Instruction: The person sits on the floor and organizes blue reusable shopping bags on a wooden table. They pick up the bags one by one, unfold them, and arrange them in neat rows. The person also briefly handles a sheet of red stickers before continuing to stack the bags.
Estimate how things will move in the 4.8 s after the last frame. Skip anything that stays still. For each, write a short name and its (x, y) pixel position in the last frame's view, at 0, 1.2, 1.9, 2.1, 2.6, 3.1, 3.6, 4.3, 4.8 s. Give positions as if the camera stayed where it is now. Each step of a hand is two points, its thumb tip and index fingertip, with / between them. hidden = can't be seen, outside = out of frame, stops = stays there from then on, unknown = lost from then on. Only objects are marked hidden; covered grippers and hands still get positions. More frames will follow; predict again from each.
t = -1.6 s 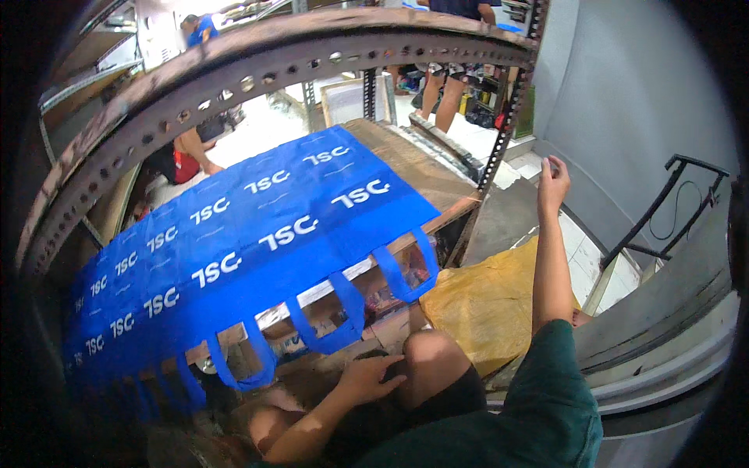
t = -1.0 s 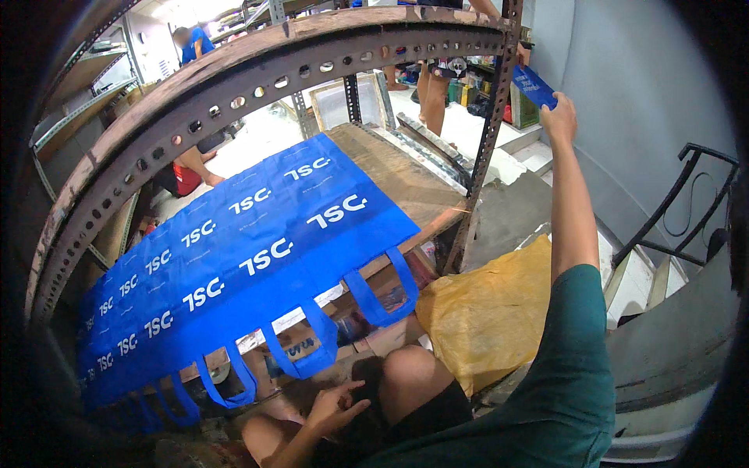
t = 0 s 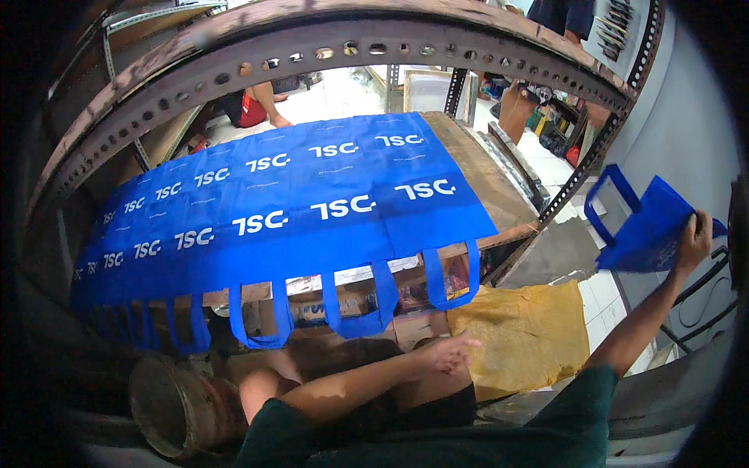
blue DSL tote bag: (647, 232) (508, 279) (518, 204) (508, 175) (494, 124) (477, 140) (477, 136) (471, 144) (467, 147)
left hand: (466, 337)/(479, 348) (478, 274)/(479, 223) (486, 213)/(495, 182) (481, 172)/(486, 140) (463, 146)/(436, 111) (395, 316)/(381, 275) (398, 329)/(384, 291) (400, 330)/(386, 294) (407, 337)/(396, 298)
right hand: (694, 216)/(696, 211) (561, 335)/(555, 305) (555, 255)/(562, 223) (552, 214)/(557, 182) (533, 133)/(524, 123) (514, 147)/(512, 136) (515, 146)/(510, 130) (508, 149)/(503, 138) (518, 161)/(515, 155)

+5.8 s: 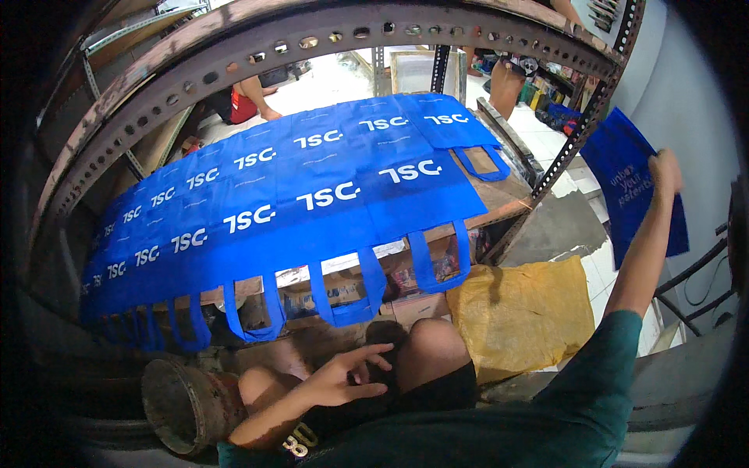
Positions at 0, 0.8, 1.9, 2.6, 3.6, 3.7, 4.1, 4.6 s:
blue DSL tote bag: (632, 190) (562, 243) (436, 92) (477, 99) (481, 122) (514, 141) (485, 154) (489, 151)
left hand: (383, 390)/(391, 346) (404, 256)/(473, 257) (308, 81)/(329, 72) (430, 99)/(431, 92) (431, 128)/(416, 109) (448, 138)/(428, 118) (425, 129)/(392, 98) (353, 174)/(313, 130)
right hand: (659, 158)/(664, 153) (623, 174)/(607, 144) (574, 105)/(499, 67) (546, 104)/(530, 101) (523, 126)/(544, 134) (533, 147)/(546, 153) (521, 155)/(524, 162) (521, 156)/(542, 167)

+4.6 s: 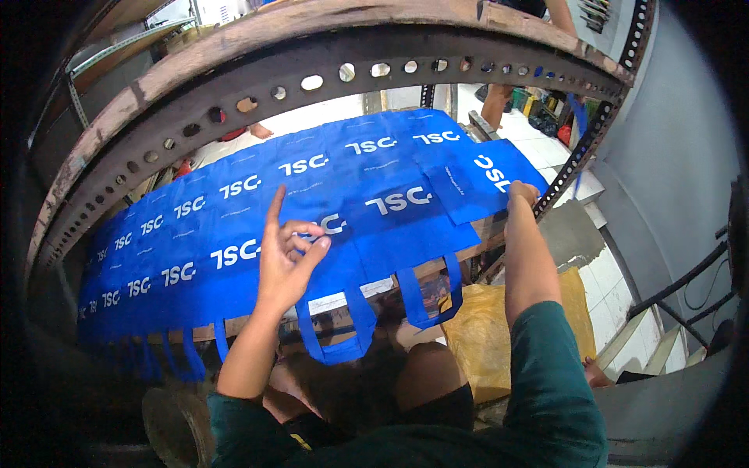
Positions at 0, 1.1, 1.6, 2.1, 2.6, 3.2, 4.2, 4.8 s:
blue DSL tote bag: (482, 179) (503, 183) (503, 183) (503, 183) (503, 183) (503, 183) hidden hidden
blue DSL tote bag: hidden (580, 182) (687, 258) hidden hidden hidden hidden hidden
left hand: (328, 241)/(283, 190) (196, 395)/(137, 340) unknown
right hand: (517, 184)/(538, 194) (609, 143)/(611, 145) (713, 232)/(709, 231) unknown

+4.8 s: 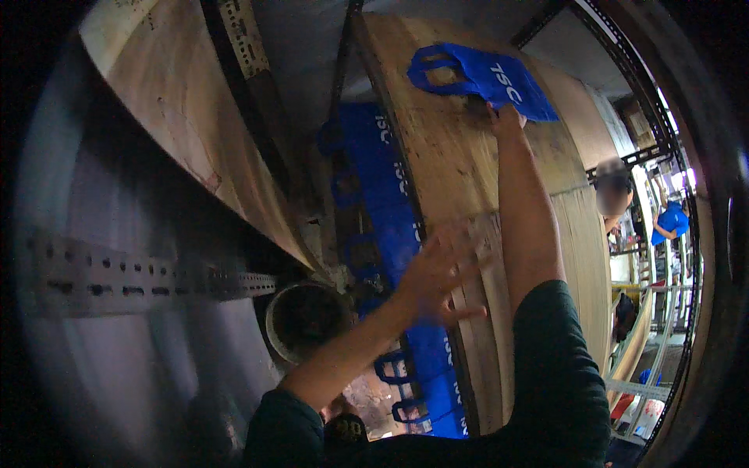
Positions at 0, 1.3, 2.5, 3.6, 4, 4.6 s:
blue DSL tote bag: (503, 84) (488, 60) stops
blue DSL tote bag: hidden hidden outside outside (544, 349) (522, 243)
left hand: (480, 300)/(482, 249) (466, 306)/(470, 256) (499, 356)/(503, 335) (556, 429)/(546, 426) (468, 317)/(472, 321) (493, 234)/(485, 221)
right hand: (492, 100)/(496, 104) (466, 90)/(485, 88) outside (525, 464)/(536, 458) (484, 402)/(479, 396) (518, 291)/(524, 295)

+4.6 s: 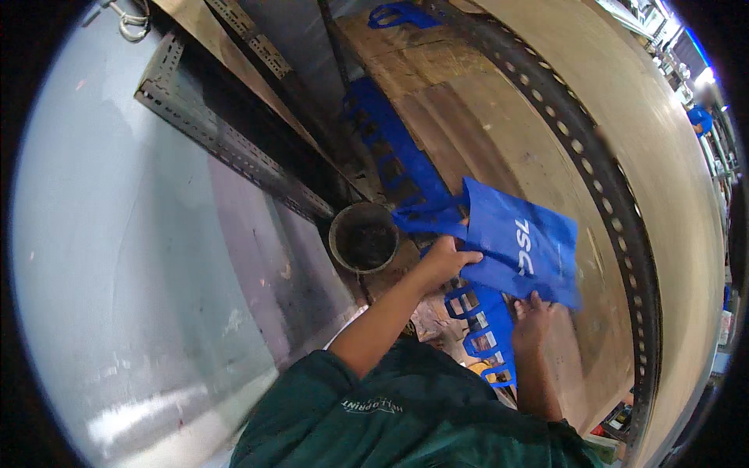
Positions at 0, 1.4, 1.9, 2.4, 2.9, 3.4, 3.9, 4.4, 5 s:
blue DSL tote bag: (521, 246) (364, 26) (358, 22) (357, 21) (370, 10) stops
left hand: (480, 251)/(470, 232) (349, 39)/(341, 41) (344, 36)/(335, 38) (341, 39)/(328, 41) (348, 41)/(333, 43) (425, 56)/(406, 60) (599, 270)/(597, 250) (594, 296)/(591, 278) (597, 289)/(596, 272)
right hand: (536, 290)/(546, 286) (434, 79)/(440, 72) (435, 78)/(441, 69) (433, 74)/(440, 67) (442, 78)/(447, 73) (526, 269)/(529, 257) (579, 433)/(587, 434) (597, 414)/(606, 412) (596, 415)/(605, 413)

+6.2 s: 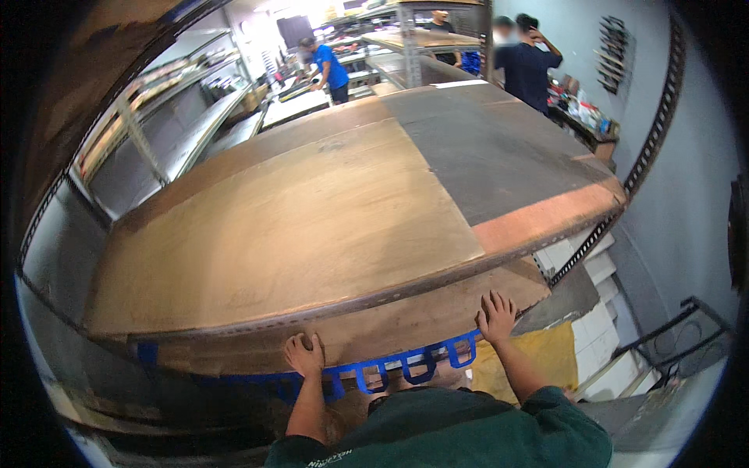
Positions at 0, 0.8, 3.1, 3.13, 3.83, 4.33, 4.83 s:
blue DSL tote bag: hidden hidden hidden hidden hidden (608, 146) (622, 238)
left hand: (316, 338)/(303, 337) (311, 345)/(300, 342) (319, 336)/(307, 334) (319, 336)/(307, 334) (319, 336)/(308, 335) (318, 335)/(308, 333) (316, 364)/(302, 359)
right hand: (482, 313)/(487, 297) (478, 323)/(483, 307) (488, 310)/(492, 292) (487, 310)/(491, 292) (488, 312)/(492, 296) (573, 276)/(579, 272) (604, 232)/(611, 233)

